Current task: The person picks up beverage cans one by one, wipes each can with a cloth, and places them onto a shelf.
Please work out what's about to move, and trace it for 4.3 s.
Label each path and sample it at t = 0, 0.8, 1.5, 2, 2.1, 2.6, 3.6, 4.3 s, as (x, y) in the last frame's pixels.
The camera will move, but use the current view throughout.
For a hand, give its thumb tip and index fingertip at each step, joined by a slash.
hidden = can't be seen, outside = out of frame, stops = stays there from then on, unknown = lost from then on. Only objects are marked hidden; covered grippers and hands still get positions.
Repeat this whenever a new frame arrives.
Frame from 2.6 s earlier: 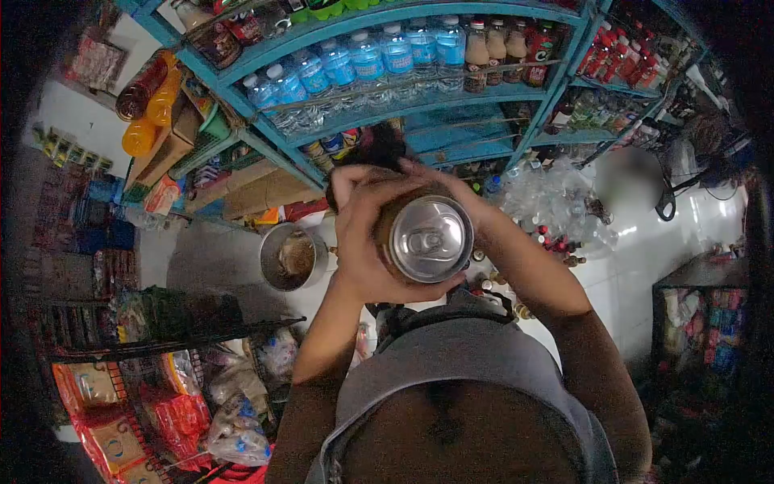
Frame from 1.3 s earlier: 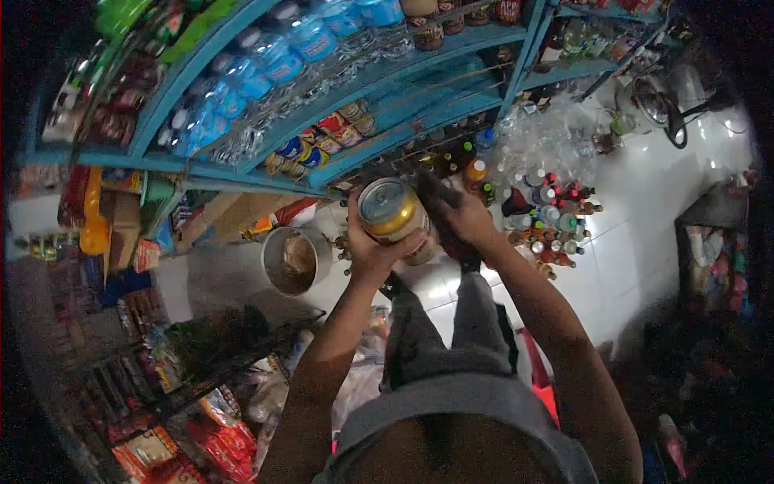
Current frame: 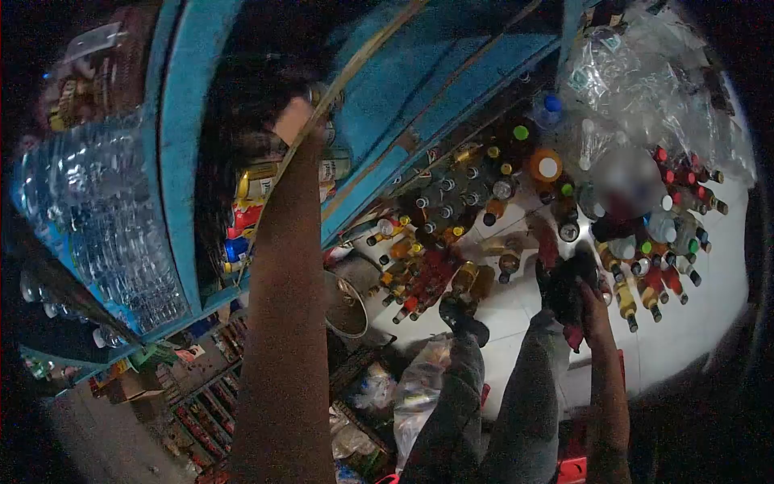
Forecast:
dark grey cloth: (568, 288) (575, 292) (580, 278) (581, 279) (582, 281) (582, 289) (578, 283) (598, 326)
left hand: (328, 96)/(306, 99) (293, 98)/(287, 104) (289, 90)/(270, 92) (283, 69)/(261, 71) (283, 66)/(261, 68) (280, 72)/(253, 73) (256, 90)/(229, 91) (506, 336)/(502, 314)
right hand: (582, 281)/(576, 276) (586, 289)/(584, 271) (585, 271)/(584, 263) (589, 271)/(584, 261) (592, 271)/(585, 263) (593, 279)/(589, 274) (585, 275)/(585, 268) (605, 312)/(611, 305)

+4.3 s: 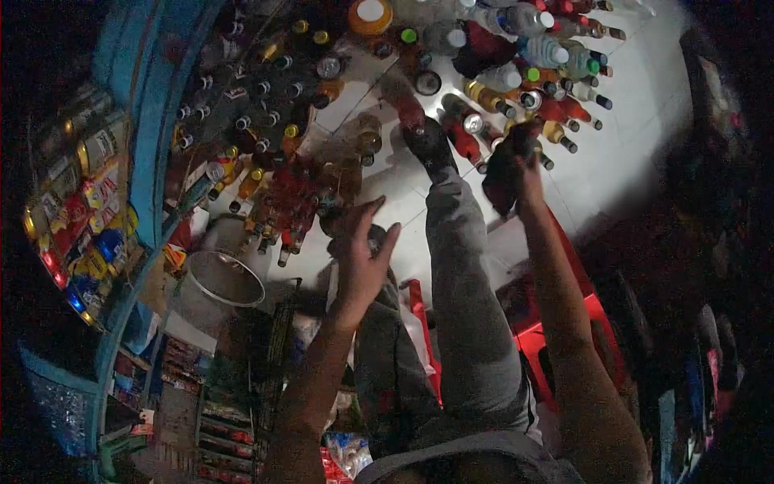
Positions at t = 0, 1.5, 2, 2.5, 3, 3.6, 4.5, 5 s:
red, white and yellow beer can: (468, 119) (494, 156) (403, 212) (394, 227) (407, 230) (400, 222) (394, 227) (313, 355)
dark grey cloth: (508, 172) (515, 39) (515, 39) (515, 39) (510, 37) (570, 48) outside outside
maroon cloth: (484, 51) (484, 51) (484, 51) (484, 51) (484, 51) (484, 51) (488, 47) (426, 292)
left hand: (391, 222)/(371, 197) (432, 238)/(403, 192) (430, 231)/(395, 197) (412, 236)/(380, 207) (376, 229)/(391, 209) (424, 239)/(381, 208) (412, 243)/(373, 214) (275, 399)/(282, 323)
right hand: (512, 150)/(516, 141) (485, 175)/(514, 141) (529, 79)/(526, 80) (518, 60)/(532, 63) (523, 56)/(532, 60) (576, 52)/(580, 38) (508, 53)/(508, 34) (451, 332)/(445, 230)

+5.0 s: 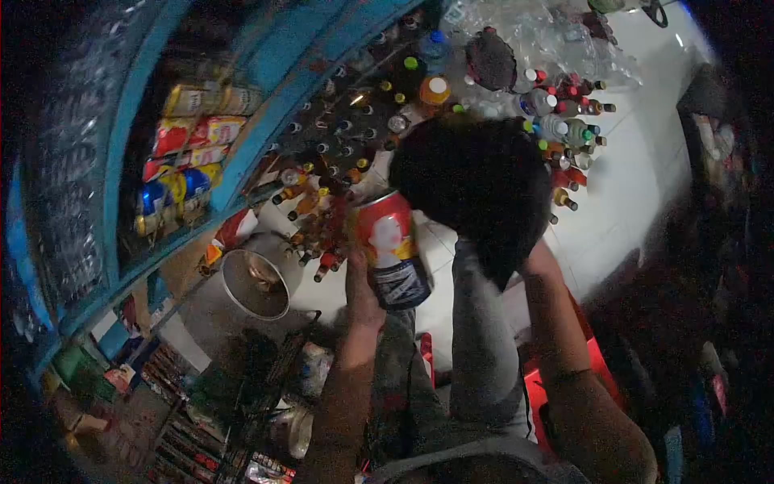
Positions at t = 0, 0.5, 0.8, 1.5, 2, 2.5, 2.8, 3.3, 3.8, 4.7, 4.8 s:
red, white and yellow beer can: (392, 250) (335, 417) outside hidden hidden hidden hidden hidden hidden hidden hidden
maroon cloth: (474, 191) (312, 315) hidden hidden hidden hidden hidden hidden hidden hidden hidden
right hand: (484, 241)/(480, 187) (314, 432)/(242, 421) unknown

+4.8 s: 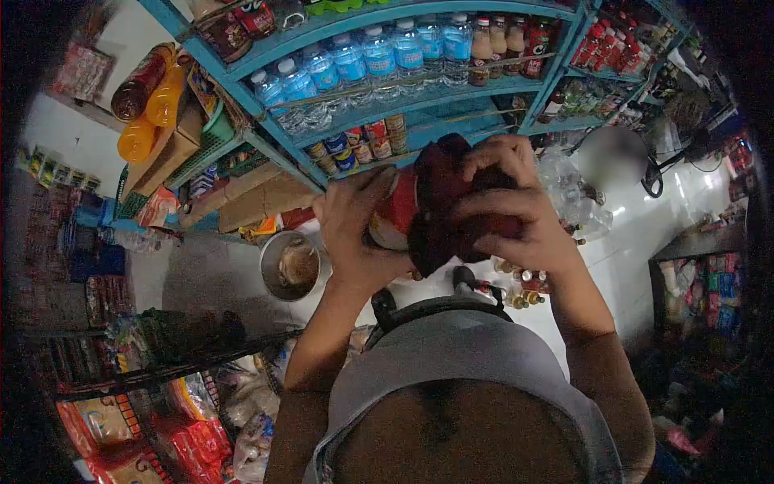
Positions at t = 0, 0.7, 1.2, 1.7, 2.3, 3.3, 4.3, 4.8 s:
red, white and yellow beer can: (397, 209) (385, 211) (380, 214) (390, 206) (383, 200) (386, 198) (391, 202) (390, 195)
maroon cloth: (457, 203) (409, 172) (407, 164) (435, 148) (422, 121) (440, 139) (425, 113) (430, 145)
left hand: (429, 238)/(389, 174) (418, 230)/(360, 169) (419, 237)/(360, 174) (416, 234)/(369, 175) (412, 222)/(352, 168) (410, 224)/(356, 170) (416, 228)/(379, 160) (417, 220)/(369, 158)
right hand: (469, 247)/(456, 211) (414, 180)/(409, 148) (424, 209)/(410, 183) (456, 190)/(449, 171) (442, 165)/(422, 145) (453, 191)/(441, 172) (421, 187)/(411, 165) (417, 160)/(413, 133)

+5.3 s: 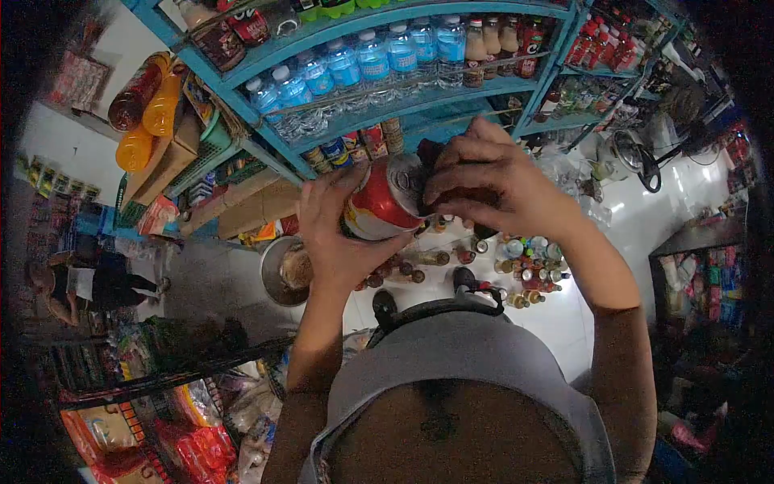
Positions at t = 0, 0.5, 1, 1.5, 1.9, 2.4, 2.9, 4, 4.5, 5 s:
red, white and yellow beer can: (386, 198) (392, 201) (391, 199) (387, 196) (391, 192) (401, 213) (453, 186) (498, 127) (494, 122) (476, 120)
maroon cloth: (453, 179) (452, 169) (453, 168) (450, 165) (485, 193) (491, 189) (514, 112) (554, 96) (541, 97) (541, 112)
left hand: (404, 226)/(365, 168) (407, 233)/(370, 174) (403, 225)/(367, 172) (405, 223)/(362, 169) (414, 220)/(360, 162) (424, 242)/(346, 185) (474, 219)/(432, 147) (508, 157)/(491, 94) (497, 152)/(489, 88) (479, 152)/(471, 83)
right hand: (450, 210)/(443, 196) (452, 193)/(442, 174) (446, 204)/(442, 182) (447, 189)/(441, 167) (486, 155)/(475, 144) (495, 159)/(485, 142) (514, 172)/(506, 148) (542, 107)/(543, 85) (530, 94)/(531, 80) (529, 129)/(526, 108)

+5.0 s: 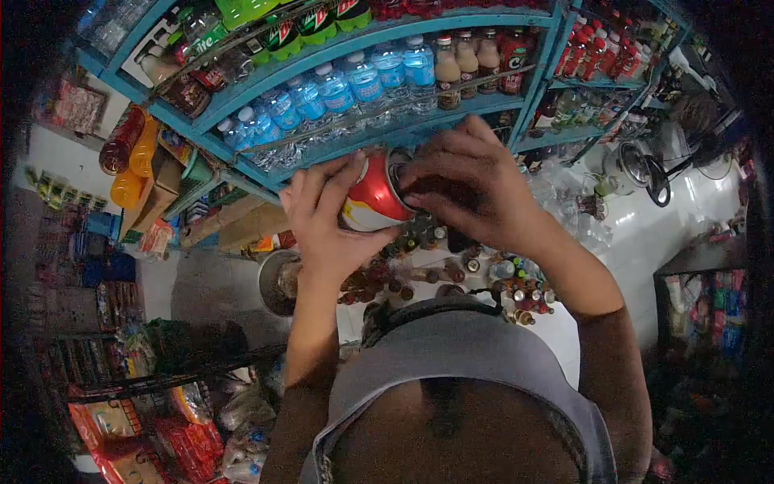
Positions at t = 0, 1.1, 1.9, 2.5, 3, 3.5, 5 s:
red, white and yellow beer can: (377, 191) (315, 216) (293, 302) (328, 290) (293, 260) (277, 230) (453, 261)
maroon cloth: (441, 184) (438, 154) (295, 221) (335, 208) (370, 194) (294, 261) (511, 206)
left hand: (390, 220)/(363, 155) (348, 239)/(279, 193) (336, 340)/(257, 260) (359, 309)/(294, 259) (271, 272)/(277, 226) (256, 236)/(288, 201) (464, 269)/(440, 249)
right hand: (425, 207)/(417, 184) (455, 109)/(424, 106) (301, 253)/(289, 206) (343, 216)/(325, 226) (381, 160)/(379, 147) (285, 276)/(282, 211) (503, 221)/(516, 215)

